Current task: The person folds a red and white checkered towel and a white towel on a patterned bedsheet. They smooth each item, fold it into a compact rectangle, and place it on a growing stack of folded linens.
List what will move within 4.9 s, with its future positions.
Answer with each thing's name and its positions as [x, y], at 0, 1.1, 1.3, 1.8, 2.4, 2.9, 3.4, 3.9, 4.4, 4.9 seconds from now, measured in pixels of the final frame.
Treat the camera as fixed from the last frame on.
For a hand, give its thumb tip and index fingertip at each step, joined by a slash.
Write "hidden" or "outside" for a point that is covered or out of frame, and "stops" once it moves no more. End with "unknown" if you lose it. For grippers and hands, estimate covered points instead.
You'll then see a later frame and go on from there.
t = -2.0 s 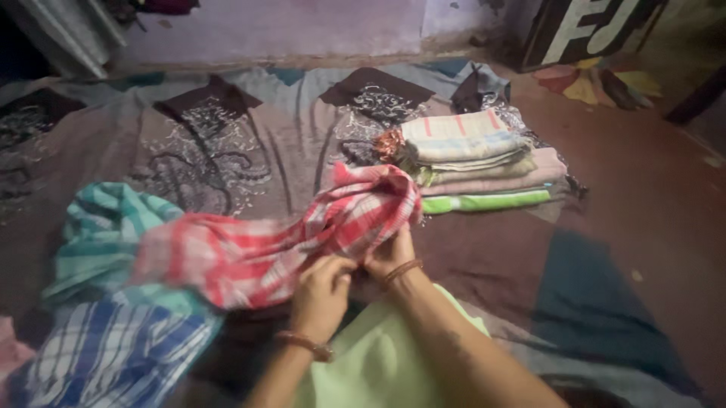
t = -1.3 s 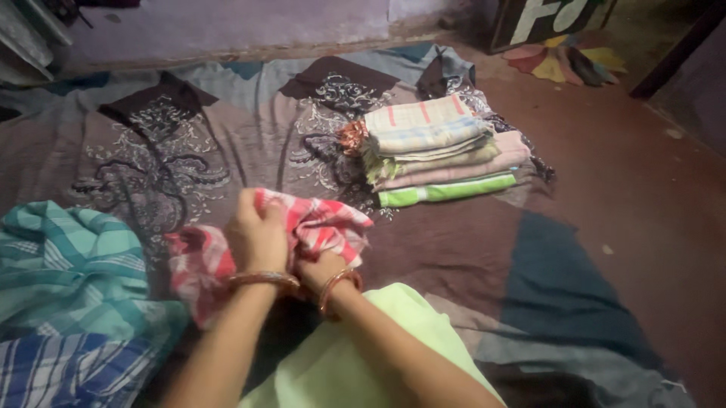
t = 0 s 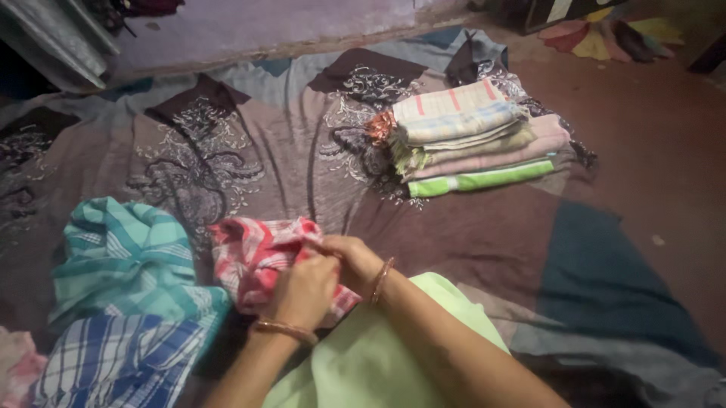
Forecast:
red and white checkered towel: [272, 261] [301, 270] [302, 271] [301, 266] [311, 276] [302, 274] [307, 277] [299, 270] [298, 268] [285, 261]
teal plaid towel: [130, 261] [137, 254] [77, 286] [57, 288] stops
blue and white plaid towel: [119, 360] [96, 356] [118, 374] [118, 328] stops
left hand: [334, 269]/[333, 271] [191, 324]/[195, 313] [136, 351]/[132, 342] [205, 281]/[194, 266] [304, 227]/[299, 223] [257, 222]/[261, 214] [302, 231]/[303, 211] [289, 296]/[288, 301] [257, 289]/[254, 279] [259, 320]/[264, 285]
right hand: [323, 243]/[313, 250] [371, 232]/[365, 236] [371, 230]/[365, 230] [362, 225]/[368, 207] [346, 232]/[348, 214] [339, 225]/[345, 220] [338, 226]/[343, 217] [349, 214]/[372, 207] [316, 240]/[339, 201] [307, 255]/[322, 215]

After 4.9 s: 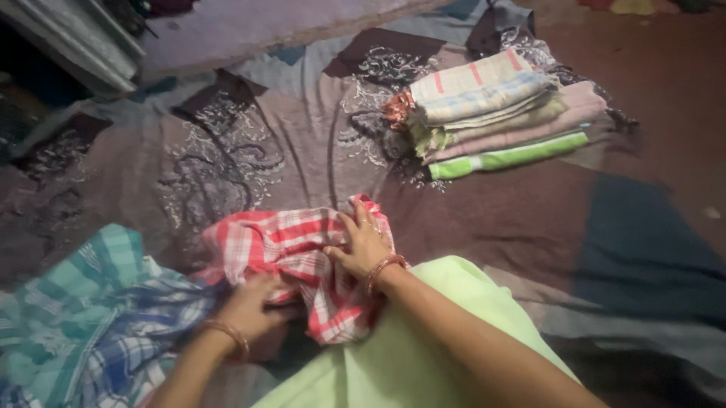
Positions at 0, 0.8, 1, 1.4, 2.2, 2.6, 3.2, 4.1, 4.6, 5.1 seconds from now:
red and white checkered towel: [304, 258] [323, 245] [321, 242] [315, 240] [324, 241] [323, 250] [334, 244] [304, 253] [304, 251] [286, 258]
left hand: [282, 317]/[285, 283] [321, 229]/[320, 220] [300, 238]/[297, 225] [214, 259]/[218, 252] [301, 244]/[308, 231] [225, 252]/[232, 240] [314, 241]/[308, 240] [256, 265]/[256, 260] [248, 271]/[245, 253] [234, 284]/[219, 247]
right hand: [326, 251]/[338, 211] [342, 234]/[334, 212] [359, 223]/[349, 215] [402, 206]/[392, 197] [329, 237]/[325, 229] [354, 217]/[349, 215] [319, 254]/[304, 232] [314, 275]/[310, 265] [272, 249]/[276, 245] [256, 249]/[255, 251]

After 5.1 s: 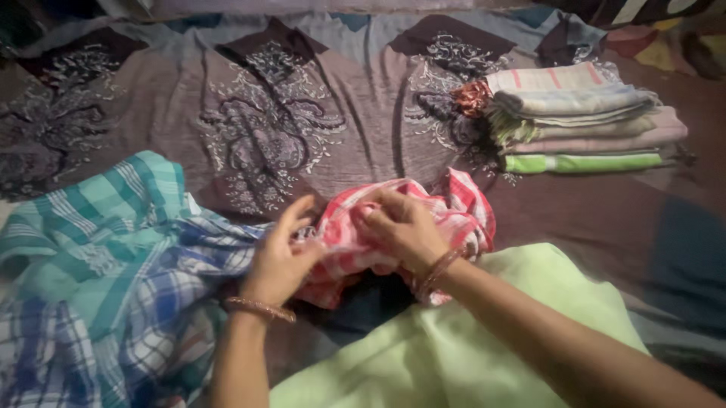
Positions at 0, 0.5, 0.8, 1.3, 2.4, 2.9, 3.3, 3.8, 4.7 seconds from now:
red and white checkered towel: [391, 227] [402, 230] [392, 231] [391, 232] [392, 234] [370, 235] [327, 224] [365, 232] [362, 222]
left hand: [322, 247]/[307, 202] [330, 241]/[334, 216] [291, 211]/[298, 199] [297, 223]/[305, 208] [314, 223]/[317, 213] [280, 198]/[277, 188] [201, 189]/[190, 184] [316, 210]/[311, 176] [243, 202]/[233, 191]
right hand: [365, 210]/[358, 212] [337, 226]/[336, 220] [325, 223]/[330, 209] [325, 214]/[328, 209] [317, 210]/[320, 211] [303, 231]/[303, 196] [354, 208]/[354, 197] [301, 191]/[308, 184] [453, 178]/[453, 167]

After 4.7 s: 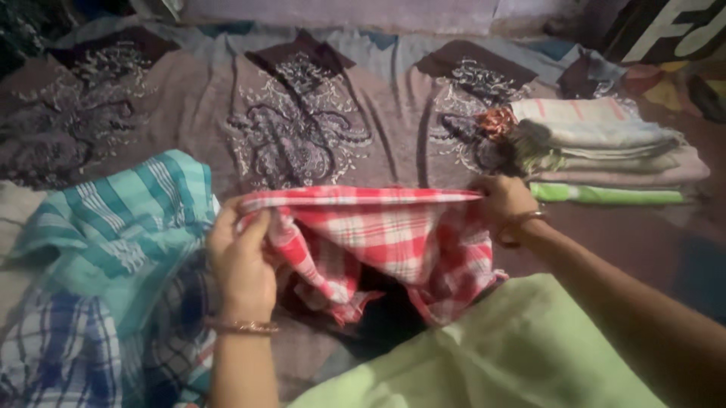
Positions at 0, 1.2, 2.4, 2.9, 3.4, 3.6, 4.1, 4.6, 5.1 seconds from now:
red and white checkered towel: [380, 240] [384, 287] [391, 277] [390, 276] [388, 276] [387, 284] [389, 282] [387, 279] [386, 274]
left hand: [266, 214]/[256, 202] [342, 240]/[348, 235] [373, 264]/[388, 258] [369, 259]/[373, 250] [370, 254]/[375, 247] [362, 244]/[365, 236] [368, 245]/[371, 236] [358, 237]/[357, 232] [358, 241]/[356, 221]
right hand: [470, 201]/[470, 190] [363, 212]/[353, 200] [401, 190]/[384, 204] [399, 186]/[388, 187] [373, 222]/[370, 201] [371, 216]/[363, 207] [374, 216]/[365, 218] [372, 235]/[364, 228] [370, 246]/[358, 234]

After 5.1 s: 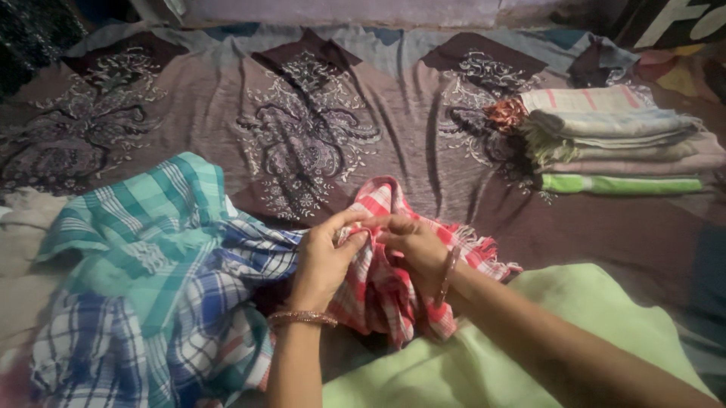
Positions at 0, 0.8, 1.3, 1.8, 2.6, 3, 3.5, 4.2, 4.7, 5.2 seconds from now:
red and white checkered towel: [395, 266] [399, 244] [410, 237] [414, 231] [433, 234] [443, 227] [421, 221] [440, 248] [377, 203] [394, 174]
left hand: [366, 234]/[363, 215] [323, 203]/[315, 204] [333, 212]/[325, 212] [330, 204]/[322, 207] [419, 121]/[404, 114] [451, 66]/[437, 52] outside [414, 138]/[401, 104] [290, 51]/[289, 31] outside
right hand: [378, 239]/[366, 228] [370, 252]/[367, 237] [365, 257]/[371, 252] [376, 249]/[381, 235] [463, 188]/[462, 177] [450, 197]/[446, 175] [440, 169]/[432, 166] [427, 122]/[415, 102] [477, 145]/[463, 128] [529, 1]/outside

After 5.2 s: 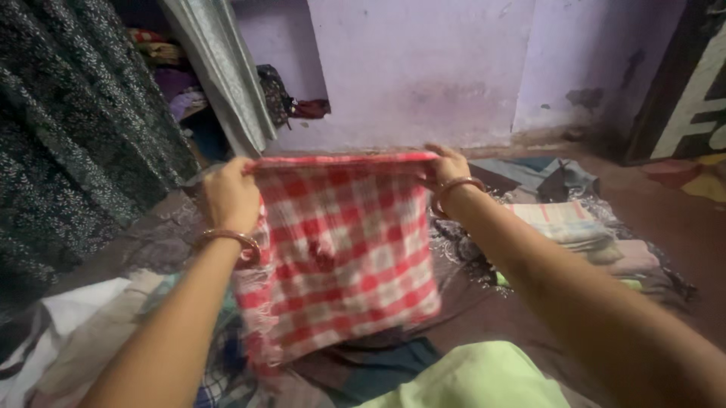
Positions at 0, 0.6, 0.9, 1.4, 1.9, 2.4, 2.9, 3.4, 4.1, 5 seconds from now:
red and white checkered towel: [340, 255] [344, 293] [383, 293] [372, 290] [346, 306] [361, 301] [349, 296] [334, 277] [336, 246] [340, 250]
left hand: [247, 173]/[254, 161] [289, 208]/[299, 205] [387, 323]/[404, 309] [341, 180]/[338, 176] [313, 162]/[297, 156] [338, 211]/[339, 202] [321, 211]/[322, 208] [290, 185]/[289, 180] [265, 178]/[257, 176] [263, 190]/[266, 184]
right hand: [432, 158]/[426, 148] [431, 189]/[434, 185] [391, 166]/[389, 173] [342, 198]/[336, 203] [322, 224]/[306, 219] [334, 216]/[332, 202] [355, 257]/[363, 238] [372, 249]/[377, 240] [389, 165]/[386, 158] [379, 164]/[377, 161]

